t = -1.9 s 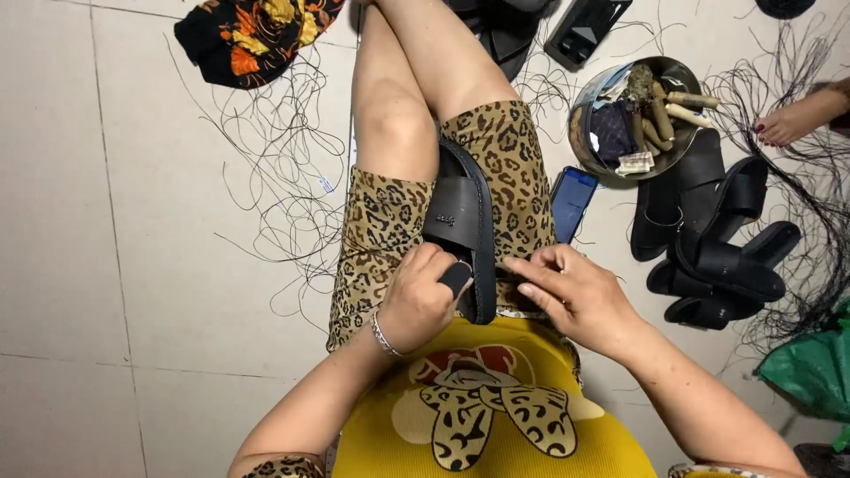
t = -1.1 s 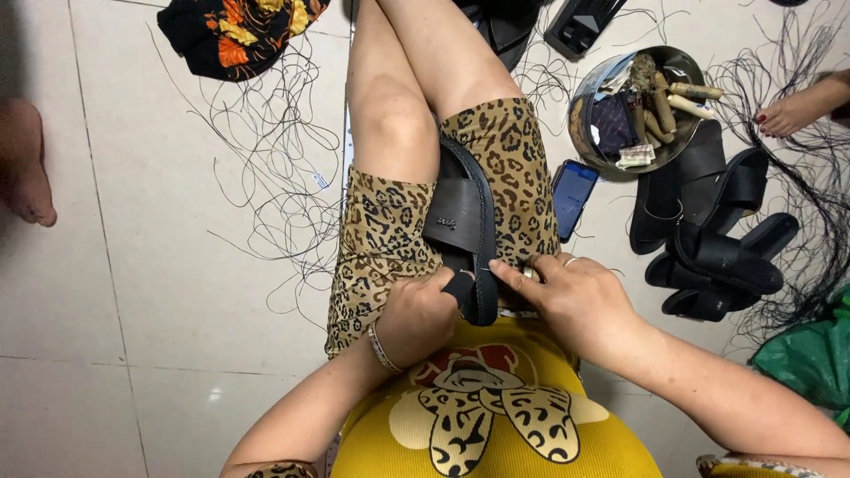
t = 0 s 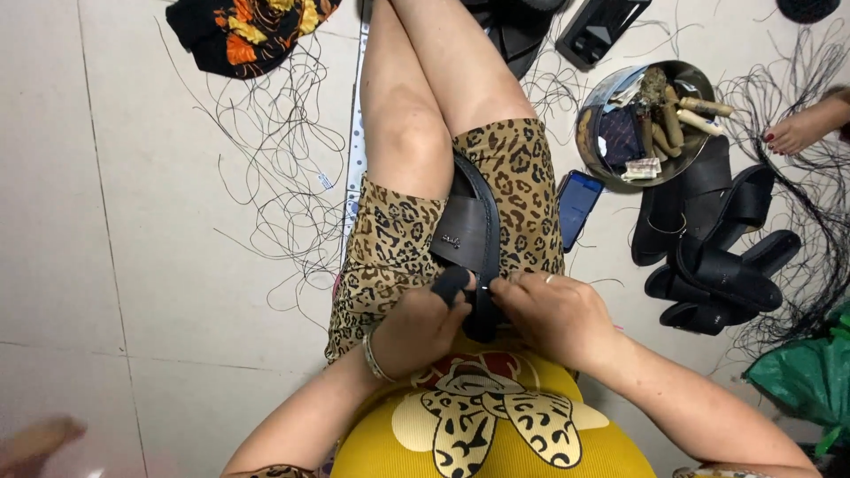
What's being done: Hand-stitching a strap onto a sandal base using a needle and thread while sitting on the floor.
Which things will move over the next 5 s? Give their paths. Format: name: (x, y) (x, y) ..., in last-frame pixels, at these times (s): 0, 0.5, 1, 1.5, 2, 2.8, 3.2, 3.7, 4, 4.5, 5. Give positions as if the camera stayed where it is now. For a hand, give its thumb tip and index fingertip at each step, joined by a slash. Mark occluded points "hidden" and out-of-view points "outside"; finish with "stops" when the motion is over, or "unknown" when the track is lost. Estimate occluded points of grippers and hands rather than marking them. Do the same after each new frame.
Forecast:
wooden-handled stitching awl: (505, 289) (562, 302) (539, 334) (533, 322) (527, 312) (577, 283) (528, 290) (525, 284) (495, 274) (537, 299) (537, 299)
black stitching thread: hidden (543, 288) (522, 309) (414, 303) (368, 240) (475, 272) (326, 254) (460, 282) (461, 280) stops
left hand: (470, 306)/(456, 309) (459, 278)/(470, 249) (438, 274)/(444, 255) (380, 325)/(350, 338) (252, 164)/(288, 172) (459, 283)/(454, 262) (188, 250)/(172, 235) (480, 306)/(471, 220) (481, 300)/(469, 218) (477, 304)/(467, 222) (467, 288)/(448, 267)
right hand: (501, 297)/(504, 297) (538, 307)/(525, 290) (515, 324)/(506, 343) (817, 218)/(810, 217) (506, 304)/(503, 307) (514, 280)/(515, 258) (522, 307)/(498, 275) (523, 302)/(499, 277) (487, 287)/(488, 269) (476, 358)/(455, 352) (463, 310)/(463, 289)

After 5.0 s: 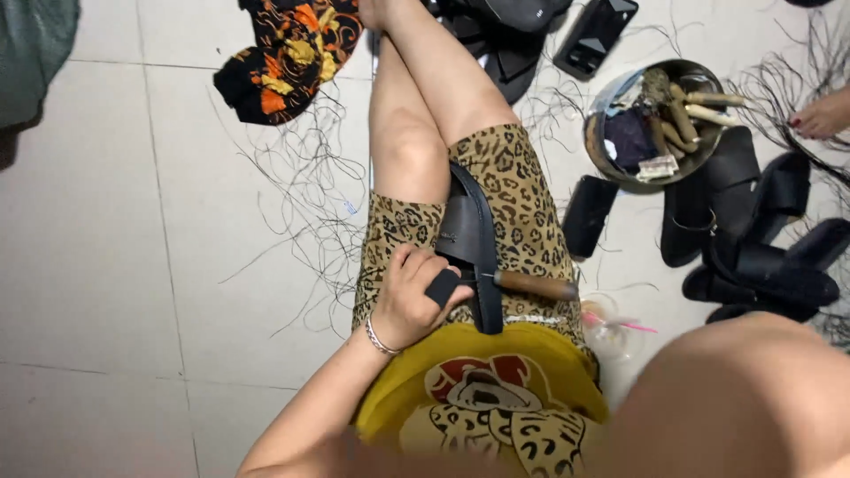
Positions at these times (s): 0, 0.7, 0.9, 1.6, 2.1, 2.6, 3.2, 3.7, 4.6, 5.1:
wooden-handled stitching awl: (529, 283) (515, 282) (565, 284) (555, 293) (531, 305) outside (538, 275) (586, 235) (505, 281) (511, 276)
black stitching thread: (470, 278) (479, 281) (513, 277) (502, 286) (455, 285) (436, 302) (379, 252) (382, 271) (438, 271) (472, 271)
left hand: (476, 290)/(457, 272) (470, 297)/(473, 289) (467, 286)/(464, 300) (458, 276)/(449, 246) (428, 272)/(422, 243) (392, 317)/(401, 328) (276, 191)/(296, 212) (251, 249)/(248, 260) (498, 303)/(474, 227) (484, 305)/(489, 296)
right hand: (461, 300)/(462, 283) (500, 284)/(497, 265) (567, 302)/(535, 266) (524, 299)/(518, 288) (508, 306)/(487, 299) outside (539, 236)/(536, 278) (564, 253)/(555, 200) (504, 283)/(505, 272) (506, 282)/(502, 260)

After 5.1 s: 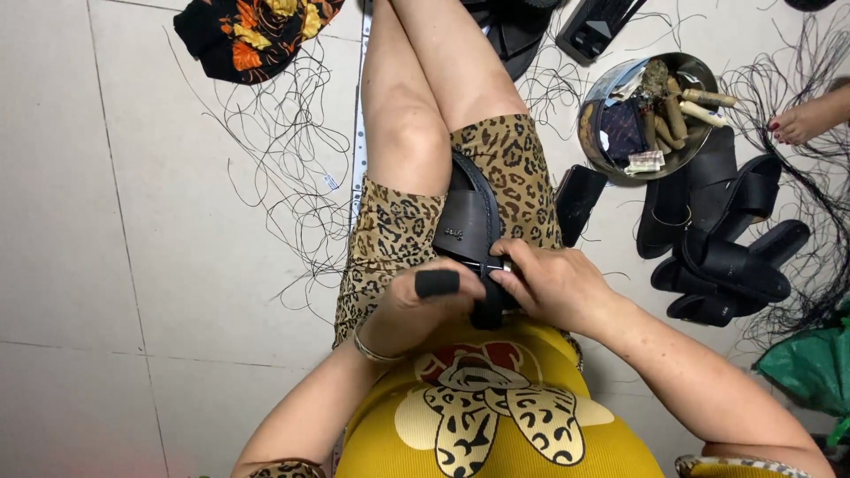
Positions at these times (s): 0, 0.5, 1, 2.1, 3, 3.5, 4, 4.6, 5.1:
wooden-handled stitching awl: (505, 267) (506, 271) (507, 269) (598, 305) (557, 301) (537, 299) (561, 251) (530, 268) (531, 269)
black stitching thread: (467, 263) (471, 269) (467, 267) (518, 276) (421, 264) (327, 243) (384, 244) (359, 265) (467, 269)
left hand: (479, 300)/(485, 291) (475, 316)/(472, 313) (457, 294)/(451, 303) (424, 252)/(428, 231) (384, 284)/(377, 278) (236, 208)/(265, 210) (305, 182)/(321, 186) (209, 269)/(190, 266) (489, 296)/(469, 216)
right hand: (499, 273)/(496, 248) (496, 275)/(495, 250) (494, 275)/(492, 247) (585, 280)/(587, 303) (702, 192)/(698, 195) (509, 295)/(500, 283) (553, 219)/(539, 247) (538, 286)/(513, 254) (537, 280)/(509, 259)

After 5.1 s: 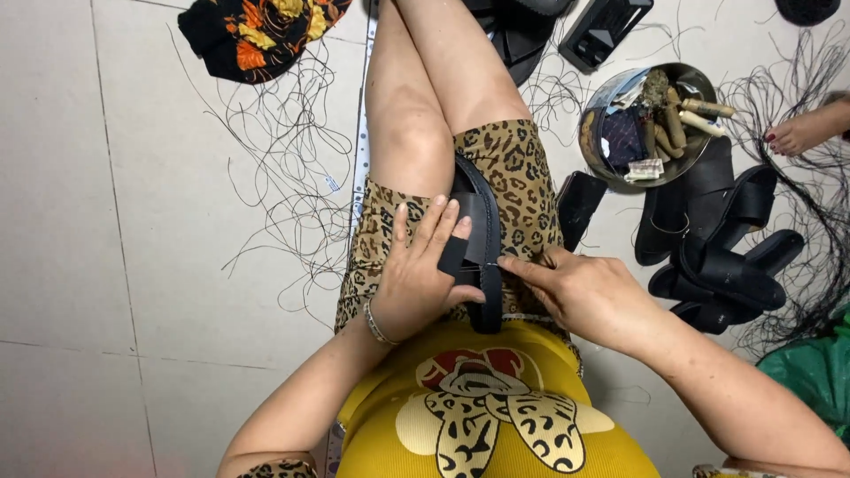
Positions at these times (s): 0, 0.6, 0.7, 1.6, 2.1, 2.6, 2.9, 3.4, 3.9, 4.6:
wooden-handled stitching awl: (529, 270) (498, 254) (509, 254) (535, 270) (542, 279) (723, 262) (807, 255) (537, 306) (569, 233) (727, 229)
black stitching thread: (465, 270) hidden hidden (483, 268) (544, 248) (462, 300) (431, 290) (390, 260) (557, 213) (351, 263)
left hand: (487, 297)/(468, 216) (494, 288)/(469, 212) (490, 292)/(469, 225) (471, 276)/(472, 259) (499, 268)/(479, 237) (449, 294)/(452, 245) (395, 308)/(376, 324) (269, 213)/(297, 235) (266, 211)/(283, 232) (211, 257)/(204, 255)
right hand: (535, 282)/(506, 259) (494, 259)/(494, 250) (497, 261)/(498, 253) (539, 278)/(516, 252) (528, 256)/(530, 284) (485, 274)/(477, 267) (844, 207)/(840, 207) (504, 300)/(503, 306) (567, 205)/(537, 236) (699, 206)/(713, 187)

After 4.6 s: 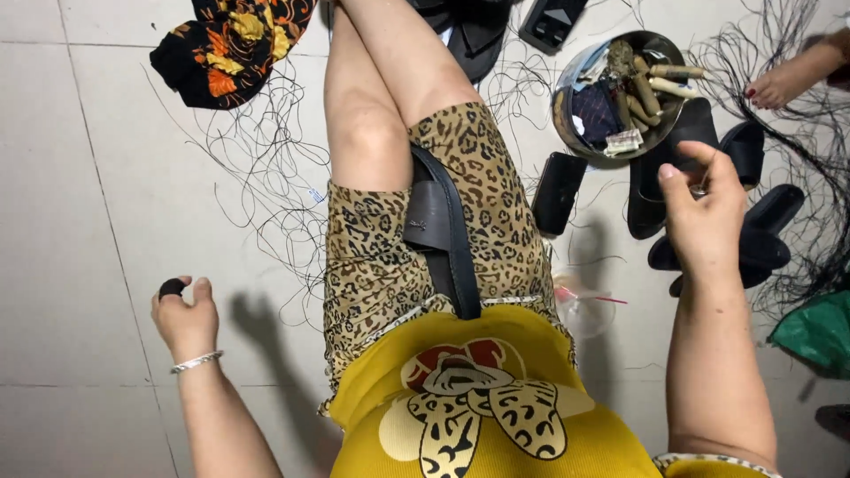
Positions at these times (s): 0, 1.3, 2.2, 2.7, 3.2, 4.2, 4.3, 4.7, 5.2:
wooden-handled stitching awl: (699, 190) (506, 249) (500, 244) (475, 243) (497, 250) (505, 254) (506, 254) (509, 256) (519, 238)
black stitching thread: (332, 268) hidden hidden hidden hidden (342, 245) (353, 243) (424, 256) (481, 251)
left hand: (204, 279)/(198, 278) (468, 281)/(433, 201) (469, 279)/(435, 200) (416, 271)/(409, 261) (440, 270)/(434, 251) (247, 242)/(250, 238) (265, 248)/(259, 243) (403, 267)/(395, 287) (437, 280)/(417, 314)
right hand: (667, 171)/(680, 150) (507, 257)/(479, 243) (505, 247)/(474, 238) (467, 249)/(468, 232) (500, 252)/(487, 236) (747, 176)/(741, 177) (831, 173)/(827, 178) (481, 265)/(476, 228) (516, 198)/(510, 236)

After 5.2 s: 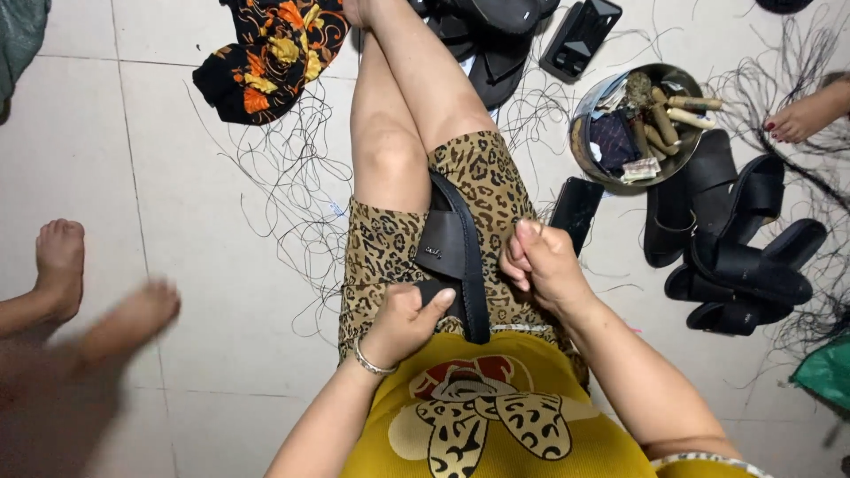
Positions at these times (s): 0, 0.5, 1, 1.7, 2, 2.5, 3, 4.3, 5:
wooden-handled stitching awl: (530, 259) (518, 264) (513, 271) (486, 257) (495, 266) (499, 256) (576, 260) hidden hidden
black stitching thread: (491, 270) (422, 271) (450, 271) hidden hidden hidden (508, 263) hidden hidden
left hand: (448, 296)/(426, 329) (392, 269)/(356, 230) (469, 310)/(445, 226) (476, 298)/(448, 222) (433, 290)/(424, 283) (456, 274)/(454, 252) (452, 278)/(449, 248) (461, 251)/(461, 241) (431, 263)/(458, 254)
right hand: (528, 220)/(521, 257) (522, 273)/(498, 248) (516, 281)/(487, 262) (480, 265)/(484, 253) (487, 271)/(494, 260) (489, 261)/(485, 255) (575, 282)/(539, 261) (493, 233)/(495, 228) (509, 259)/(507, 231)

